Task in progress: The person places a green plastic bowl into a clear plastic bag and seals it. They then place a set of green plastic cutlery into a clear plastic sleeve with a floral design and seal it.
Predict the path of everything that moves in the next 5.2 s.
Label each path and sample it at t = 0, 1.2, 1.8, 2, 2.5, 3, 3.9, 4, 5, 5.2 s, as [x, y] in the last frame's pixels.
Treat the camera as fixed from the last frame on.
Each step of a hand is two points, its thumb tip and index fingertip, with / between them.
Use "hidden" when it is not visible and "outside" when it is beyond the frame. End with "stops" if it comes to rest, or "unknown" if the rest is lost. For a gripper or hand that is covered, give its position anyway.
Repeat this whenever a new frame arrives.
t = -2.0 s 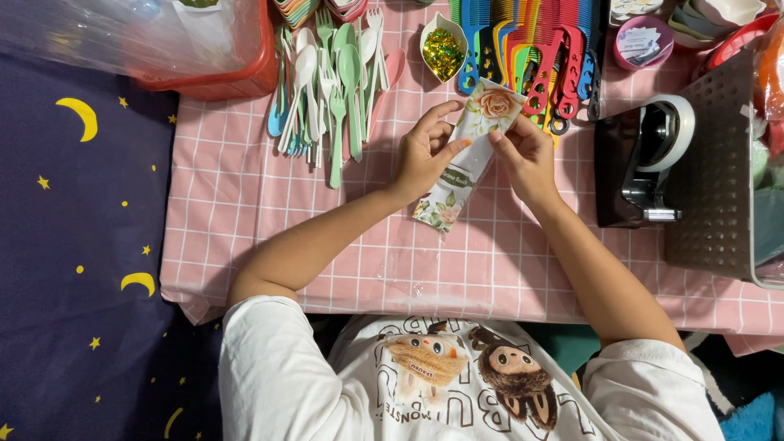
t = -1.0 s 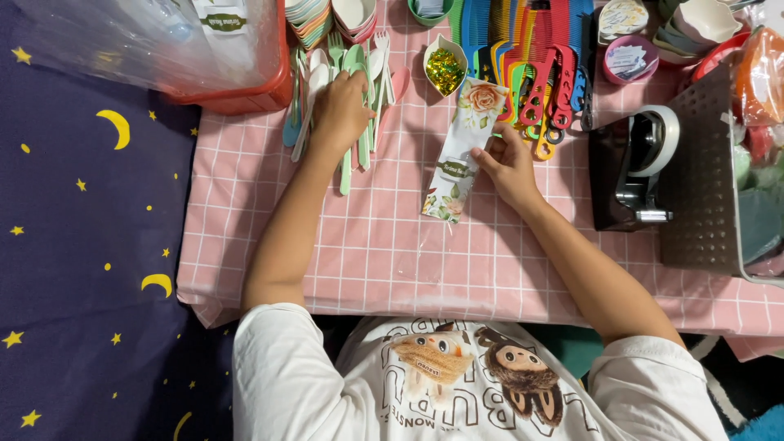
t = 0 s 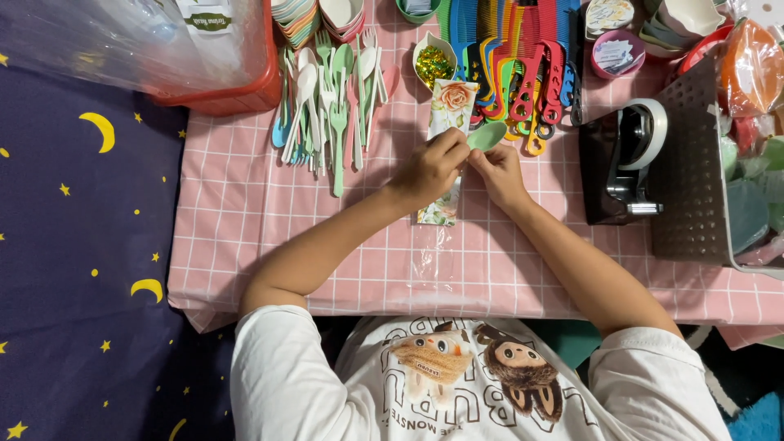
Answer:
clear sleeve with floral card: [446, 137] [458, 130] [454, 128] [452, 129] [455, 126] [451, 128] [445, 122] [433, 106] [321, 58] [327, 50]
green plastic spoon: [472, 145] [546, 51] [488, 74] [482, 82] [479, 88] [467, 94] [451, 114] [437, 103] [321, 46] [330, 40]
green plastic fork: [338, 145] [338, 145] [338, 145] [338, 145] [338, 145] [338, 145] [338, 145] [338, 145] [347, 152] [355, 156]
left hand: [462, 150]/[466, 158] [460, 151]/[456, 106] [453, 152]/[451, 103] [454, 152]/[451, 102] [442, 167]/[446, 97] [442, 163]/[444, 95] [439, 153]/[428, 107] [424, 141]/[415, 93] [322, 70]/[290, 42] [329, 70]/[298, 43]
right hand: [464, 148]/[465, 163] [568, 20]/[561, 14] [494, 41]/[494, 52] [485, 52]/[487, 59] [486, 59]/[477, 58] [469, 69]/[474, 41] [477, 58]/[467, 49] [480, 56]/[472, 49] [361, 143]/[347, 144] [373, 158]/[359, 149]

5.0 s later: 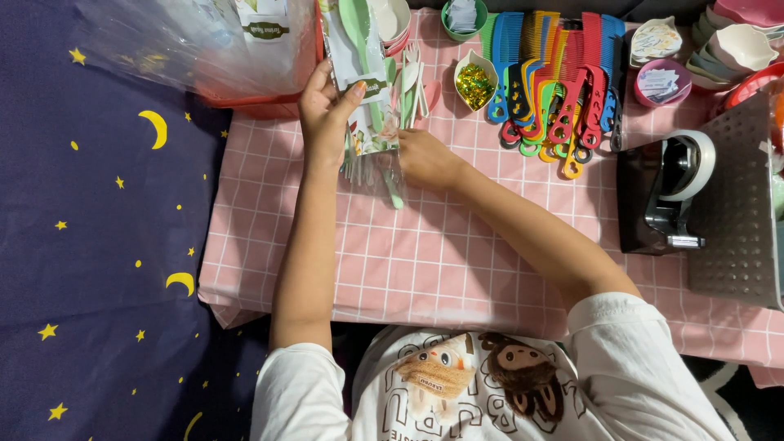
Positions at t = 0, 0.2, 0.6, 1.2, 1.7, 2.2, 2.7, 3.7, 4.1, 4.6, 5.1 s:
clear sleeve with floral card: [361, 74] [368, 66] [452, 104] [497, 154] [496, 150] [498, 151] [495, 145] [486, 138] [474, 129] [333, 62] [354, 62]
green plastic spoon: [365, 64] [374, 59] [456, 102] [505, 152] [502, 148] [504, 151] [498, 149] [490, 141] [478, 132] [337, 61] [360, 60]
green plastic fork: [388, 174] [400, 180] [565, 88] [577, 65] [536, 97] [582, 71] [518, 112] [494, 132] [477, 131] [336, 56] [357, 55]
left hand: [363, 86]/[332, 57] [370, 87]/[340, 58] [445, 128]/[431, 93] [487, 177]/[484, 139] [485, 175]/[481, 135] [485, 179]/[484, 141] [482, 173]/[480, 137] [483, 184]/[466, 116] [468, 175]/[454, 118] [352, 98]/[309, 66] [370, 102]/[331, 70]
right hand: [392, 158]/[378, 158] [403, 174]/[390, 164] [558, 103]/[540, 97] [579, 53]/outside [555, 63]/[563, 53] [623, 34]/[624, 25] [540, 71]/[529, 58] [520, 86]/[512, 78] [520, 85]/[509, 72] [424, 130]/[416, 129] [425, 110]/[416, 112]

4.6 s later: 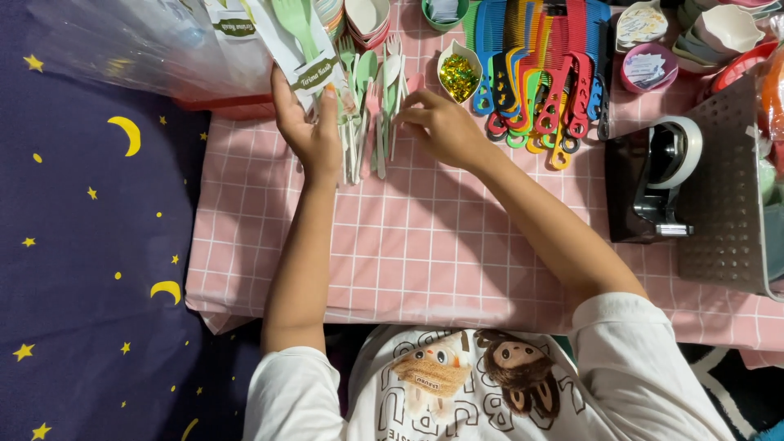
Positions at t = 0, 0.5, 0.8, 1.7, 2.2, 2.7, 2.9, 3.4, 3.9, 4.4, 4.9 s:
clear sleeve with floral card: [304, 55] [326, 54] [397, 69] [460, 120] [449, 120] [323, 145] [285, 187] [287, 202] [288, 206] [310, 188] [405, 145]
green plastic spoon: [309, 54] [332, 52] [402, 66] [467, 123] [454, 123] [329, 147] [291, 188] [292, 205] [293, 208] [316, 190] [410, 148]
green plastic fork: [306, 49] [330, 47] [402, 61] [465, 120] [452, 122] [326, 147] [287, 189] [290, 205] [291, 208] [314, 191] [407, 149]
green plastic chopstick: hidden [396, 118] [546, 6] [494, 48] [453, 87] [315, 152] [277, 195] [278, 209] [279, 213] [303, 194] [396, 146]
green plastic chopstick: hidden hidden hidden hidden hidden hidden hidden hidden [334, 123] [466, 134] [512, 149]
left hand: [326, 92]/[279, 60] [346, 96]/[303, 64] [405, 117]/[376, 71] [451, 165]/[441, 114] [447, 157]/[432, 108] [332, 196]/[304, 159] [302, 230]/[269, 197] [307, 239]/[276, 215] [308, 240]/[278, 216] [327, 231]/[296, 203] [399, 196]/[381, 153]
right hand: [404, 123]/[396, 122] [405, 101]/[395, 104] outside [490, 34]/outside [448, 68]/[461, 45] [438, 74]/[425, 72] [335, 155]/[331, 144] [312, 155]/[306, 121] [323, 118]/[319, 113] [490, 104]/[480, 101] [562, 172]/[522, 152]

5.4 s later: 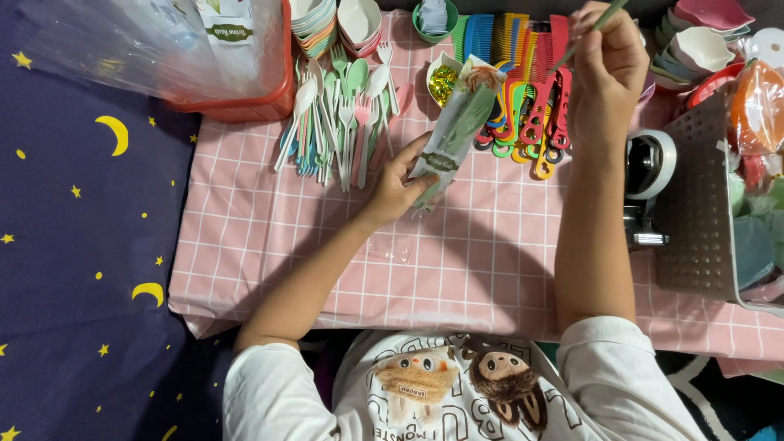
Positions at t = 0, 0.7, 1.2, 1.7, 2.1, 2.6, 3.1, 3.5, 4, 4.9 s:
clear sleeve with floral card: [453, 135] [443, 141] [435, 140] [430, 137] [427, 129] [437, 122] [460, 133] [463, 151] [470, 121] [471, 112]
green plastic spoon: [458, 137] [449, 141] [440, 140] [434, 139] [431, 135] [441, 128] [464, 138] [468, 155] [474, 125] [476, 116]
green plastic fork: [456, 137] [446, 141] [438, 140] [432, 139] [429, 135] [440, 130] [461, 139] [467, 158] [472, 126] [474, 117]
green plastic chopstick: [447, 132] [438, 136] [429, 137] [422, 135] [418, 132] [428, 124] [450, 137] [454, 155] [461, 121] [461, 113]
green plastic chopstick: [590, 33] [493, 57] [454, 95] [426, 127] [422, 131] [432, 123] [453, 137] [457, 155] [463, 121] [464, 113]
left hand: [440, 176]/[434, 133] [428, 188]/[422, 143] [427, 187]/[417, 143] [425, 183]/[408, 134] [421, 177]/[402, 136] [443, 129]/[437, 116] [468, 105]/[459, 74] [470, 101]/[450, 74] [473, 139]/[465, 106] [468, 134]/[464, 105]
right hand: [586, 29]/[580, 32] [472, 74]/outside [459, 69]/[478, 46] [438, 89]/[438, 77] [447, 80]/[446, 51] [449, 74]/[448, 45] [479, 82]/[473, 70] [472, 100]/[473, 79] [492, 73]/[503, 45] [504, 58]/[553, 4]

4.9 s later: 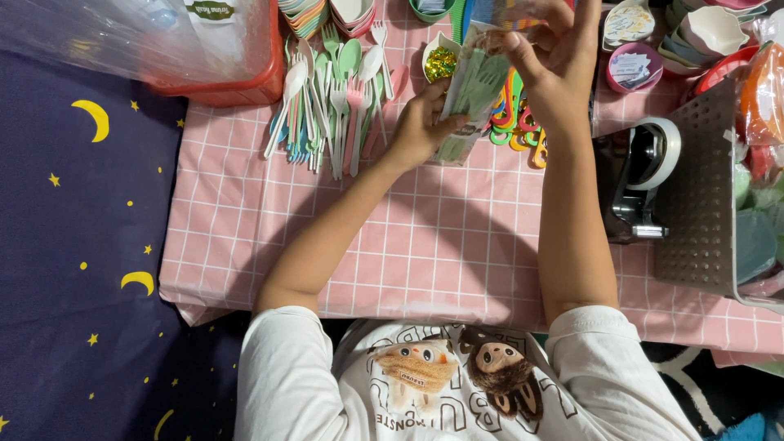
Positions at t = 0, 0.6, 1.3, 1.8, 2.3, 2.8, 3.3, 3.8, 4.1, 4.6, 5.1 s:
left hand: [469, 117]/[465, 86] [465, 111]/[458, 79] [467, 112]/[461, 78] [469, 112]/[465, 83] [466, 113]/[459, 78] [466, 111]/[460, 79] [464, 108]/[459, 79] [462, 109]/[456, 80] [466, 110]/[458, 76] [473, 121]/[470, 102] [464, 103]/[462, 84]
right hand: [509, 35]/outside [472, 67]/[477, 69] [487, 42]/[472, 51] [518, 34]/[505, 19] [476, 70]/[477, 74] [479, 58]/[487, 80] [486, 57]/[489, 75] [480, 64]/[483, 62] [472, 69]/[471, 52] [561, 18]/[561, 23] [518, 38]/[525, 47]

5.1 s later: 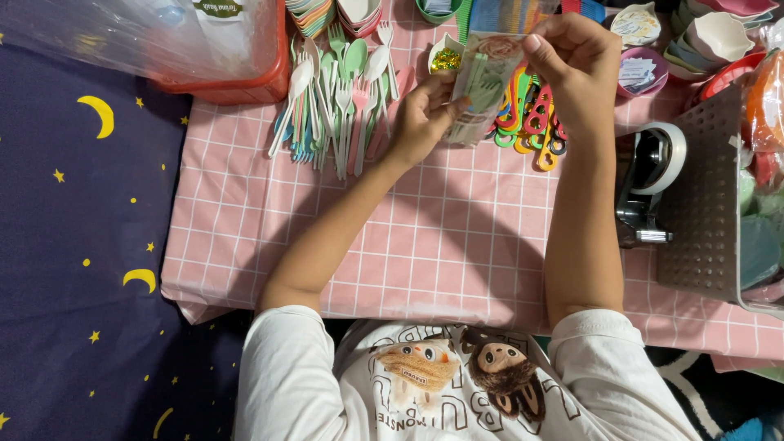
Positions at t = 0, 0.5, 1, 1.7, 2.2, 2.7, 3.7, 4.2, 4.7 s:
clear sleeve with floral card: [485, 86] [474, 89] [474, 94] [470, 101] [476, 100] [471, 106] [484, 130] [481, 124] [470, 131]
green plastic spoon: [485, 96] [474, 97] [474, 104] [470, 109] [475, 106] [473, 111] [489, 140] hidden hidden
green plastic fork: [483, 98] [472, 99] [472, 109] [467, 111] [472, 109] [470, 113] [486, 145] hidden hidden
green plastic chopstick: [472, 91] [460, 93] [460, 102] hidden hidden hidden [471, 138] hidden hidden
green plastic chopstick: [475, 91] [464, 93] [464, 102] hidden hidden hidden [475, 138] hidden hidden
left hand: [469, 102]/[467, 83] [452, 78]/[447, 52] [468, 31]/[461, 12] [458, 49]/[454, 10] [446, 36]/[467, 24] [456, 52]/[486, 45] [467, 53]/[436, 85] [465, 82]/[483, 65] [456, 75]/[466, 74]
right hand: [525, 37]/[532, 47] [526, 33]/[520, 54] [520, 35]/[515, 51] [524, 52]/[539, 12] [531, 45]/[517, 46] [531, 56]/[506, 52] [506, 45]/[523, 68] [479, 59]/[479, 55] [471, 101]/[452, 97]

